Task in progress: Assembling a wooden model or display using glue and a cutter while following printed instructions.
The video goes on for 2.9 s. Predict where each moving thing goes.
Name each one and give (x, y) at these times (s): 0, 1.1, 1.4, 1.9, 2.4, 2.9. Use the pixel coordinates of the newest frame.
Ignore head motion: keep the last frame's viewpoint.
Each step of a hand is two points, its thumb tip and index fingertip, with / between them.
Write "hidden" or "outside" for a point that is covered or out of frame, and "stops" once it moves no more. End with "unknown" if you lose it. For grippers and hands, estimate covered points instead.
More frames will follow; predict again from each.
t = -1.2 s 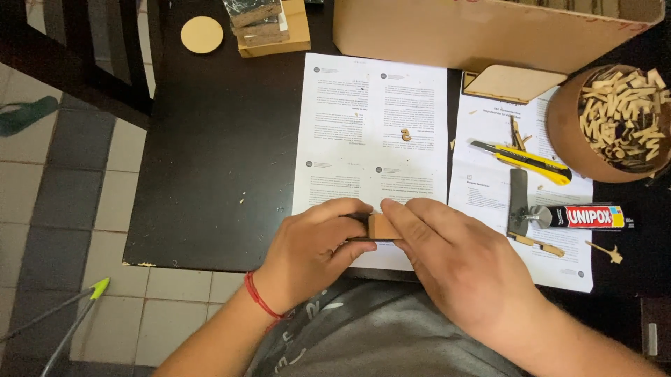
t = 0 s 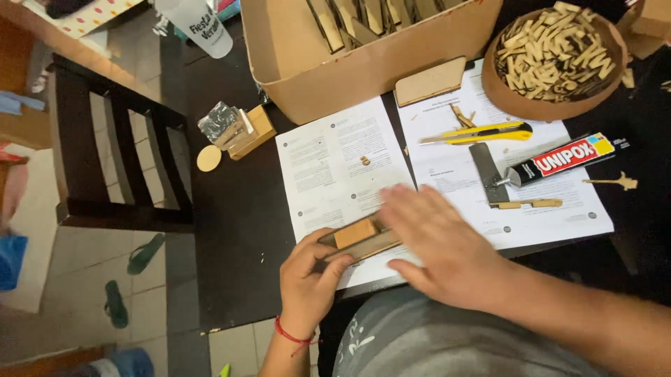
small wooden holder assembly: (356, 240) (401, 219) (401, 216) (375, 212) (393, 217) (394, 216)
Unipox glue tube: (559, 160) (559, 160) (567, 158) (605, 158) (561, 170) (565, 170)
left hand: (347, 255)/(342, 255) (403, 251)/(384, 182) (410, 261)/(385, 186) (365, 227)/(387, 175) (392, 258)/(395, 192) (394, 254)/(399, 193)
right hand: (390, 266)/(379, 213) (419, 248)/(403, 186) (512, 201)/(492, 145) (566, 171)/(549, 141) (532, 186)/(515, 151) (545, 186)/(526, 155)

